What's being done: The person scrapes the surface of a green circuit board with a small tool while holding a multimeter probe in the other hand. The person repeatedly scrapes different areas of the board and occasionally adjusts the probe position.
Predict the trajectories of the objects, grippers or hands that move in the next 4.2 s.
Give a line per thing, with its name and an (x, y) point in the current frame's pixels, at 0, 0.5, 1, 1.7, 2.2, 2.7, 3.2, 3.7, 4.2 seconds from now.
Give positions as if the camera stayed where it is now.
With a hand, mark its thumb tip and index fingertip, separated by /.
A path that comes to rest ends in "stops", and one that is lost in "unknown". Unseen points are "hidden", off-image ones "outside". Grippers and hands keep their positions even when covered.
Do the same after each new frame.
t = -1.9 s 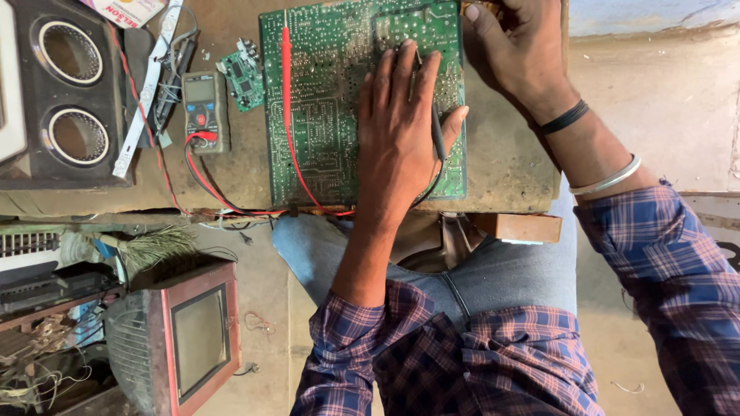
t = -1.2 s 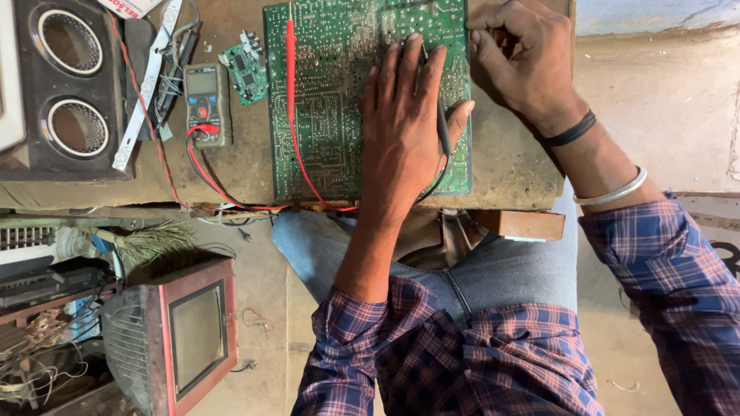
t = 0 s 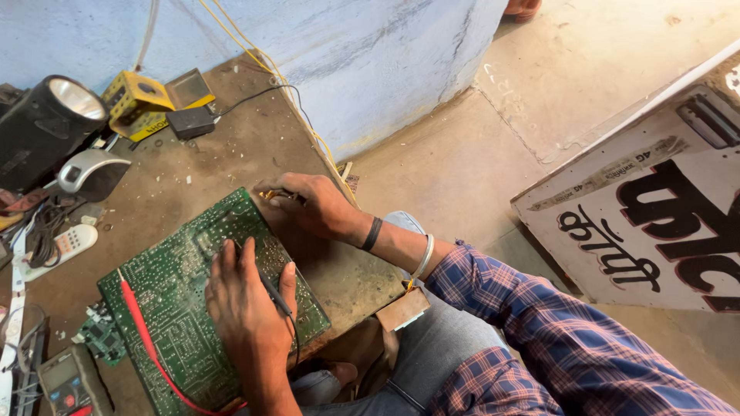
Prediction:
small orange scraping tool: (277, 194) (282, 194) (275, 201) (272, 194) (255, 197) (253, 201) (257, 210) hidden hidden
left hand: (290, 264)/(246, 241) (296, 262)/(250, 236) (286, 266)/(240, 245) (275, 265)/(226, 247) stops
right hand: (274, 202)/(260, 184) (276, 201)/(269, 195) (272, 205)/(264, 201) (259, 201)/(254, 196) (252, 199)/(238, 201) (252, 203)/(242, 204) (251, 213)/(250, 212) (244, 200)/(239, 203) (248, 196)/(240, 203)

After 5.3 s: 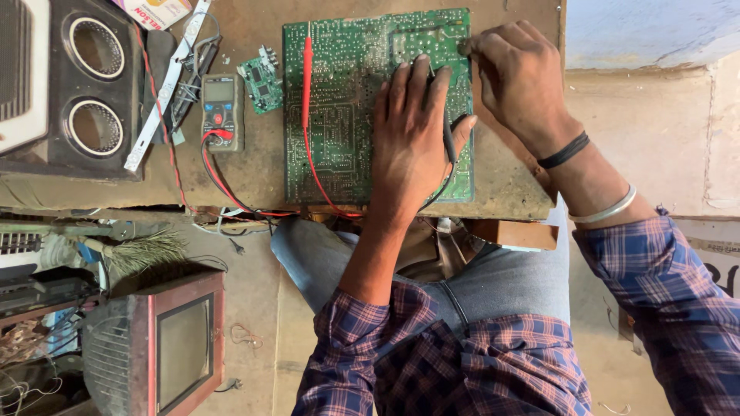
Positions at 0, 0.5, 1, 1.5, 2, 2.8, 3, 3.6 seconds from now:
left hand: (471, 119)/(442, 69) (471, 119)/(440, 69) (473, 117)/(442, 68) (470, 118)/(441, 69) (479, 113)/(451, 66) (487, 131)/(471, 71) (484, 130)/(468, 70) (494, 122)/(473, 63)
right hand: (489, 54)/(477, 52) (486, 49)/(474, 49) (482, 26)/(470, 23) (488, 47)/(476, 46) (488, 64)/(480, 45) (486, 77)/(483, 49) (476, 54)/(477, 31) (487, 65)/(485, 41)

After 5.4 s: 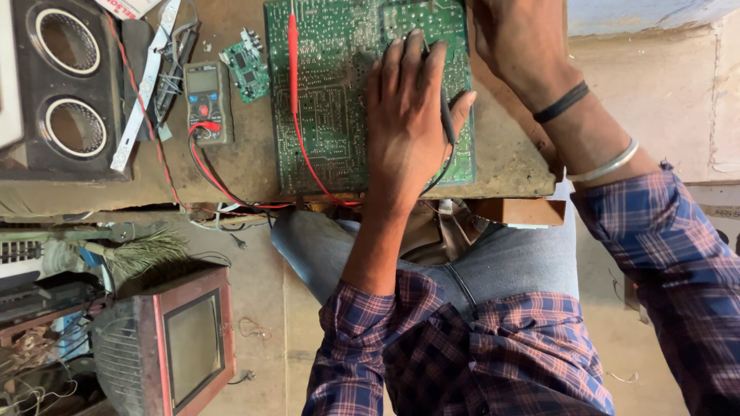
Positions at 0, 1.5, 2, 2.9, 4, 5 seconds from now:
left hand: (472, 92)/(438, 41) (481, 85)/(446, 29) (479, 82)/(442, 30) (476, 74)/(437, 18) stops
right hand: (485, 8)/(477, 6) (495, 2)/(495, 3) (489, 4)/(492, 11) unknown

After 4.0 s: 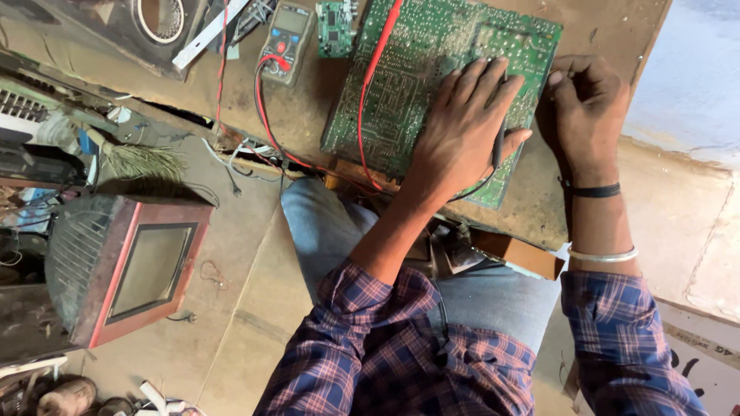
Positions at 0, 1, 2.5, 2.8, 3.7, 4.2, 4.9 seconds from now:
right hand: (560, 77)/(554, 69) (558, 81)/(554, 73) (559, 81)/(555, 76) (563, 77)/(561, 74) (553, 89)/(570, 76) (554, 84)/(558, 74) (558, 87)/(564, 77)

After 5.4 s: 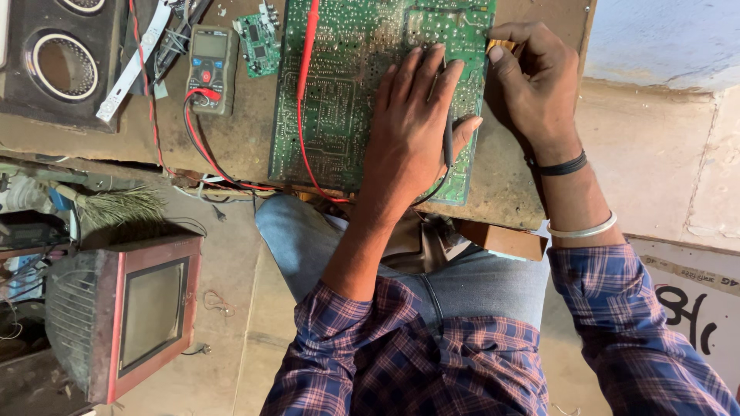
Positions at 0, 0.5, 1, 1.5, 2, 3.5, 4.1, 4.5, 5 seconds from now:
small orange scraping tool: (502, 45) (511, 43) (520, 64) (530, 68) (523, 70) (497, 47) (495, 28) (500, 57) (500, 54)
left hand: (480, 118)/(453, 59) (477, 121)/(455, 63) (492, 132)/(481, 70) (489, 134)/(476, 71) (489, 133)/(475, 72) (467, 115)/(441, 60) stops
right hand: (495, 49)/(497, 39) (504, 48)/(506, 27) (503, 72)/(504, 43) (512, 72)/(513, 51) (506, 73)/(505, 51) (485, 45)/(485, 46) (489, 27)/(487, 31) (488, 59)/(489, 56) (500, 55)/(508, 48)

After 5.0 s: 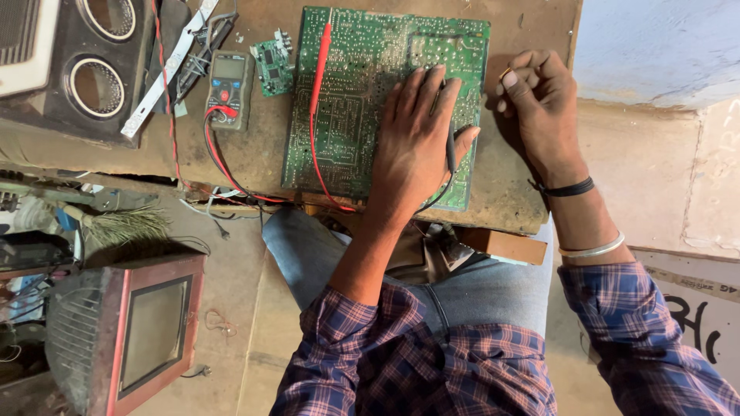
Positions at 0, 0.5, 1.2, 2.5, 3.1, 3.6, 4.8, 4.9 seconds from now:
small orange scraping tool: (505, 74) (509, 71) (502, 70) (490, 73) (495, 71) (488, 54) (485, 77) (484, 71)
right hand: (505, 75)/(513, 69) (512, 72)/(516, 66) (504, 71)/(505, 63) (501, 73)/(496, 72) (502, 70)/(499, 72) (498, 55)/(497, 58) (498, 78)/(498, 82) (498, 69)/(497, 74)

